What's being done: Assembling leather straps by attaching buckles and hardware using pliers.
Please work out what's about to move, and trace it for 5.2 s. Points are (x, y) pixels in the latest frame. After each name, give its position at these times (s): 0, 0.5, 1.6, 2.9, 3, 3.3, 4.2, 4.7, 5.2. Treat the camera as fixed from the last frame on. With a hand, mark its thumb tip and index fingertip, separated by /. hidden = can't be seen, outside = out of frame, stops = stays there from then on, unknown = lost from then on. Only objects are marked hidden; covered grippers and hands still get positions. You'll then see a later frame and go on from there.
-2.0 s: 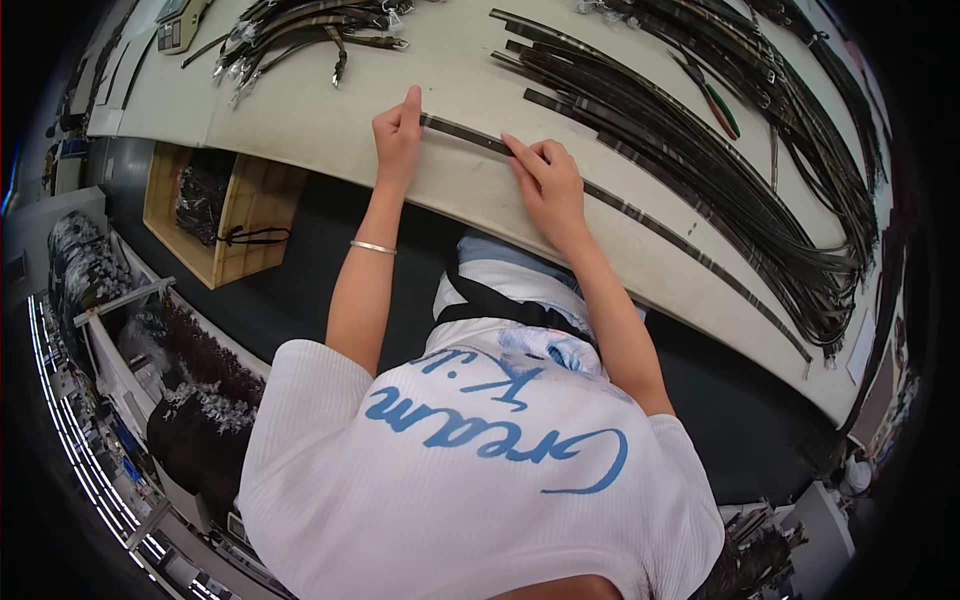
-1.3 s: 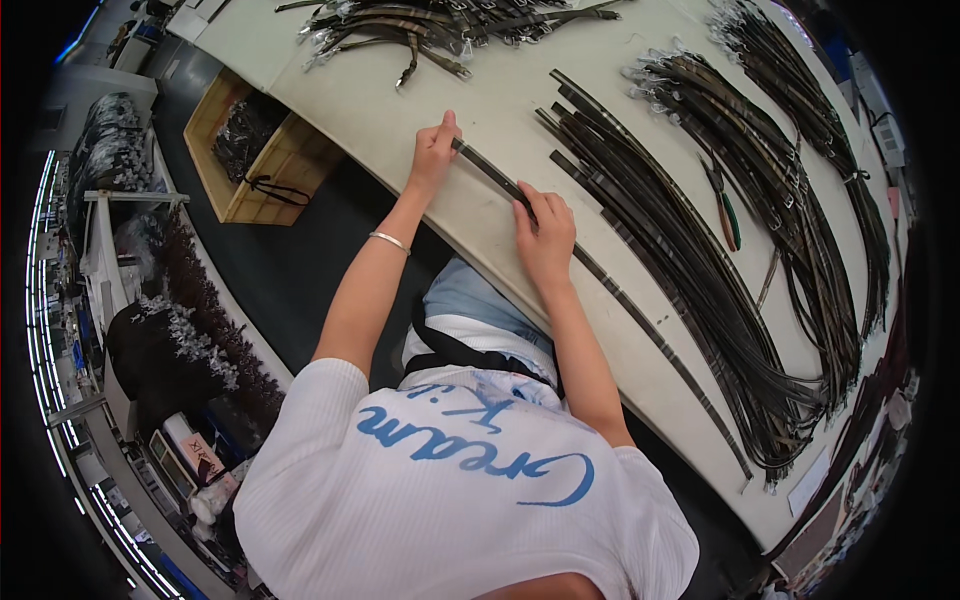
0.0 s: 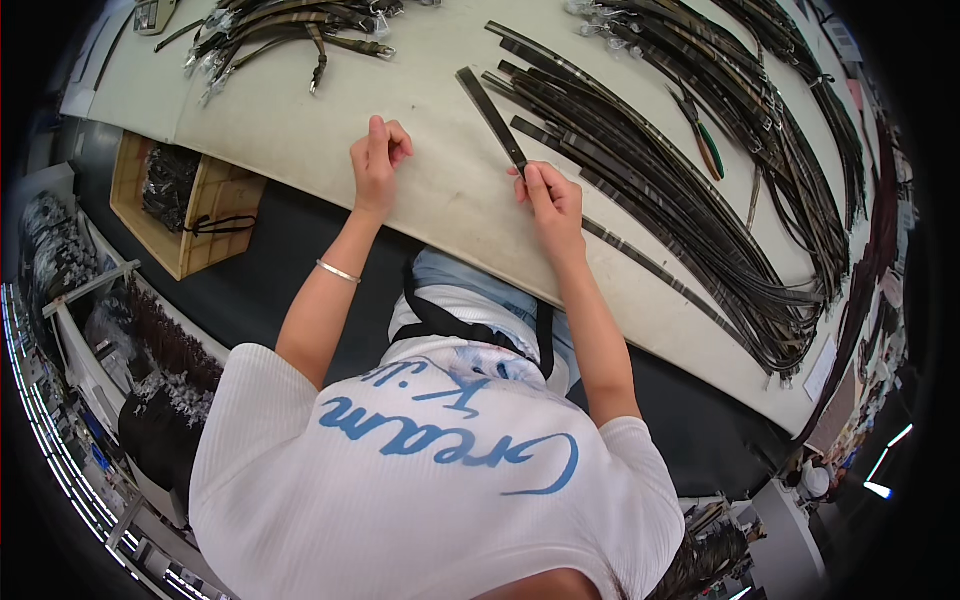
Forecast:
long dark striped leather strap: (615, 242) (600, 229) (589, 228) (590, 217) (590, 220) stops
left hand: (373, 117)/(402, 159) (385, 116)/(412, 153) (351, 23)/(346, 8) outside outside outside outside outside outside
right hand: (525, 171)/(510, 176) (516, 177)/(522, 165) (505, 178)/(513, 165) (503, 174)/(512, 158) (503, 176)/(511, 159) (504, 184)/(508, 167) stops

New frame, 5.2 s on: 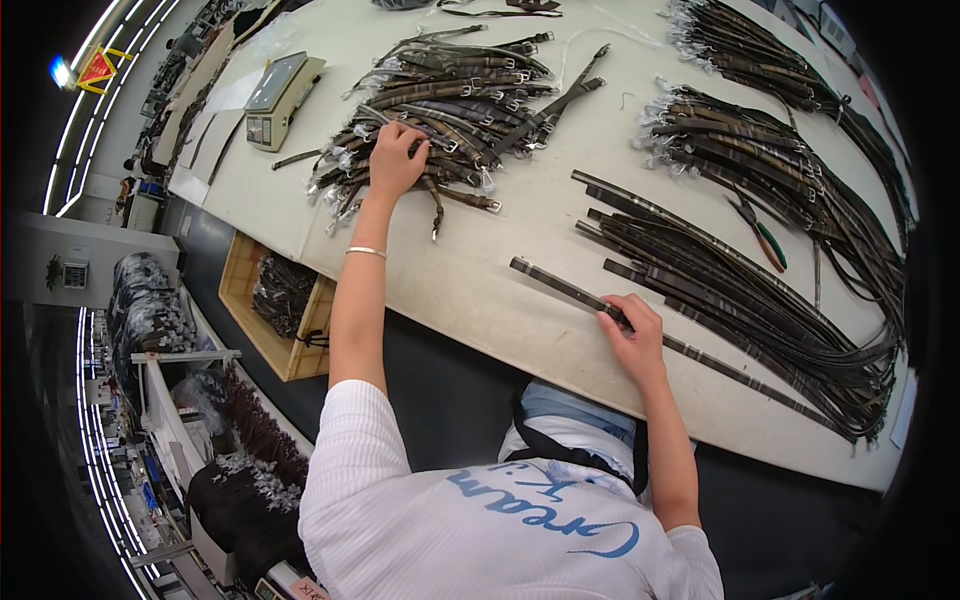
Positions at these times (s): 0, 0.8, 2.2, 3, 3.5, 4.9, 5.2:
left hand: (427, 145)/(423, 139) (429, 154)/(428, 150) (482, 93)/(483, 77) (491, 101)/(491, 87) (482, 91)/(479, 92) (466, 110)/(485, 98) (464, 105)/(475, 91)

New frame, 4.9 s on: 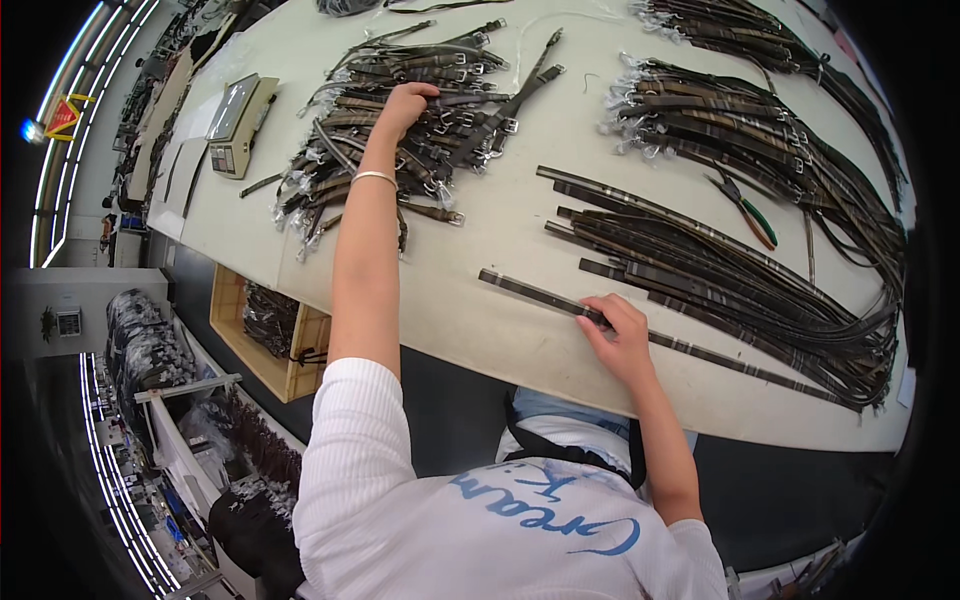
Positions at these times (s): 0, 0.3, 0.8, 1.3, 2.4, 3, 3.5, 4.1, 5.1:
long dark striped leather strap: (660, 339) (661, 336) (660, 335) (662, 336) (662, 337) (661, 336) (663, 338) (663, 336) (685, 342)
short dark leather strap with metal buckle: hidden hidden hidden hidden hidden hidden hidden (316, 60) (389, 191)
left hand: (421, 109)/(439, 94) (417, 105)/(428, 89) (378, 141)/(386, 126) (388, 159)/(395, 152) (413, 95)/(409, 84) (409, 100)/(413, 96) (428, 115)/(430, 101) (307, 42)/(300, 39) (383, 186)/(395, 175)

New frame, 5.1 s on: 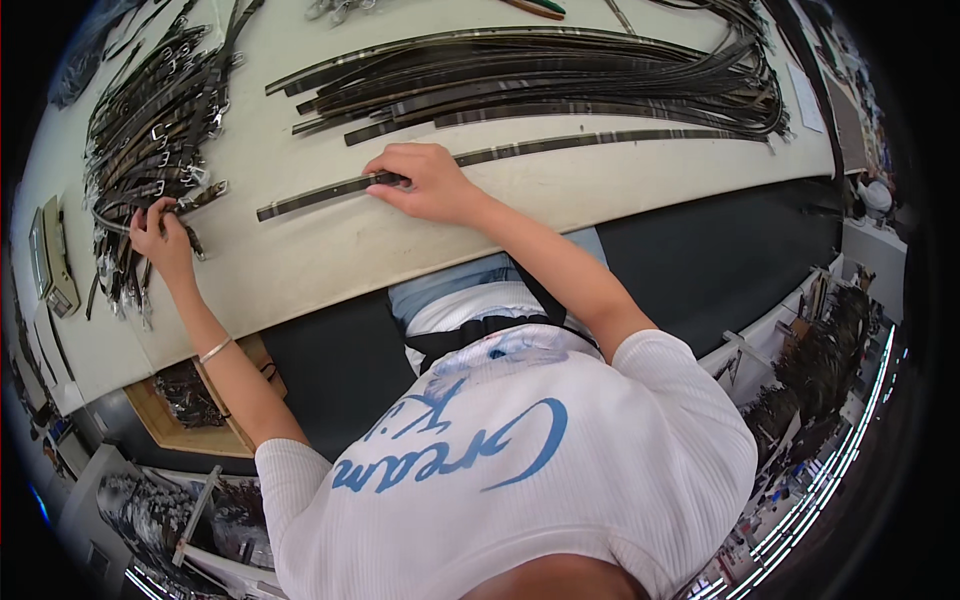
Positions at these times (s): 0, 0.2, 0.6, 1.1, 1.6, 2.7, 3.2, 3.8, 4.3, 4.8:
long dark striped leather strap: (513, 150) (493, 149) (484, 158) (483, 157) hidden hidden (482, 157) stops
short dark leather strap with metal buckle: (168, 213) (167, 199) (155, 203) (146, 201) (144, 224) (142, 225) (152, 234) (165, 262) (180, 292) (185, 297)
left hand: (161, 214)/(164, 196) (162, 220)/(154, 196) (172, 199)/(156, 204) (175, 211)/(178, 197) (166, 227)/(176, 227) (96, 197)/(105, 189) (99, 189)/(102, 190) (102, 189)/(102, 198) stops

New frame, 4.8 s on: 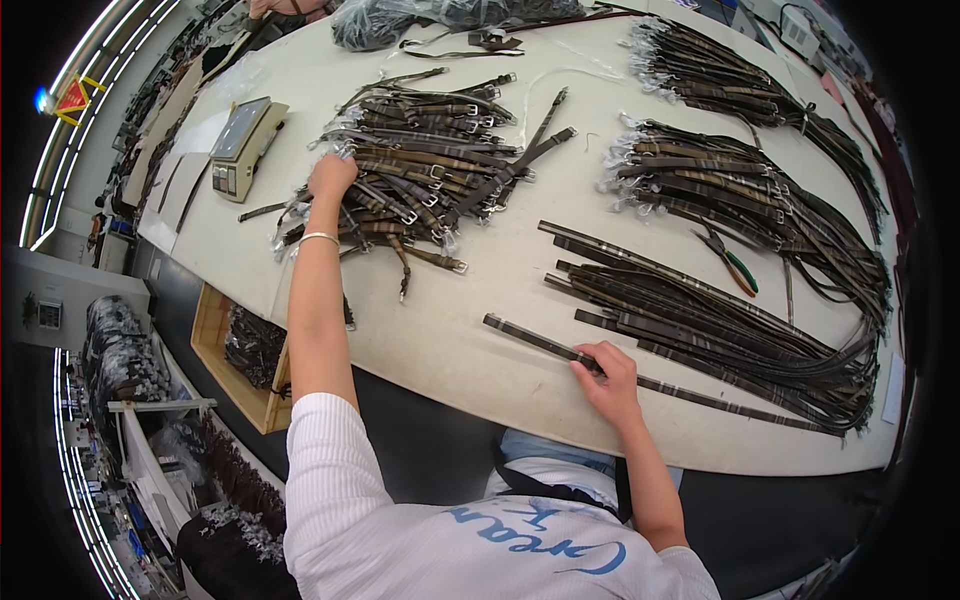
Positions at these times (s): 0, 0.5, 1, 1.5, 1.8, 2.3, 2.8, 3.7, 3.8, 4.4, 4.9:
short dark leather strap with metal buckle: (343, 297) (344, 269) (340, 301) (335, 274) (326, 281) (326, 284) (292, 253) (281, 254) (281, 254) (328, 272) (334, 265)
left hand: (349, 161)/(336, 167) (350, 164)/(341, 168) (350, 161)/(339, 167) (339, 163)/(337, 176) (341, 168)/(329, 177) (346, 166)/(338, 180) (322, 151)/(324, 158) (317, 145)/(319, 151) (316, 143)/(318, 150) (342, 154)/(347, 160) (341, 145)/(347, 149)

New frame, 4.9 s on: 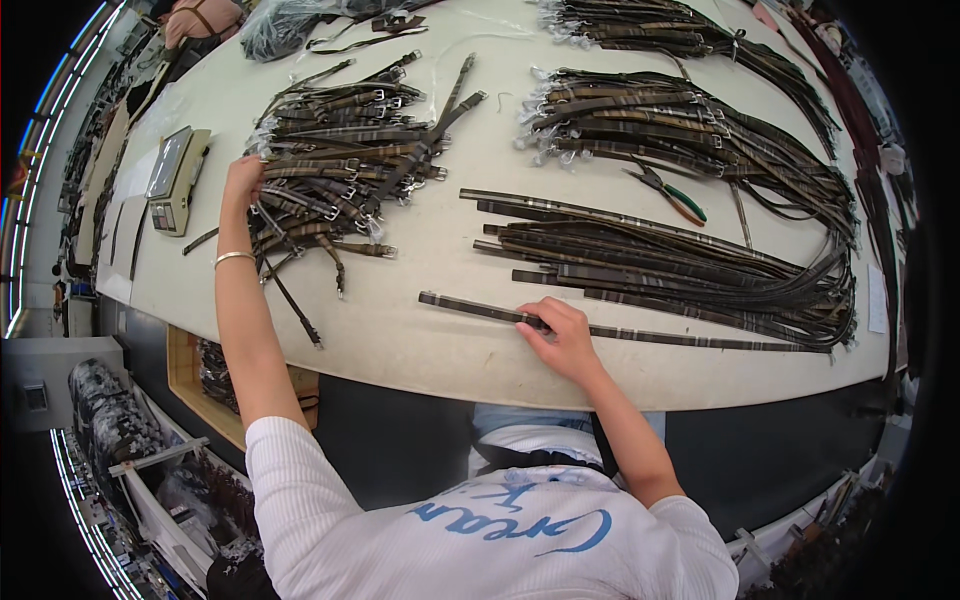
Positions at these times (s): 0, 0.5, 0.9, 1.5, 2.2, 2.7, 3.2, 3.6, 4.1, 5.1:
long dark striped leather strap: (619, 333) (614, 335) (611, 333) (609, 333) (610, 333) (610, 332) (611, 333) (612, 333) (623, 336) (671, 357)
short dark leather strap with metal buckle: (276, 280) (299, 262) (309, 254) (327, 241) (330, 256) (349, 243) (347, 237) (359, 237) (422, 276) (423, 298)
left hand: (260, 162)/(266, 165) (267, 161)/(273, 166) (259, 153)/(273, 148) (252, 152)/(264, 145) (262, 162)/(265, 159) (266, 162)/(268, 156) (249, 156)/(261, 156) (244, 187)/(249, 178) (408, 280)/(426, 250) (468, 287)/(483, 250)

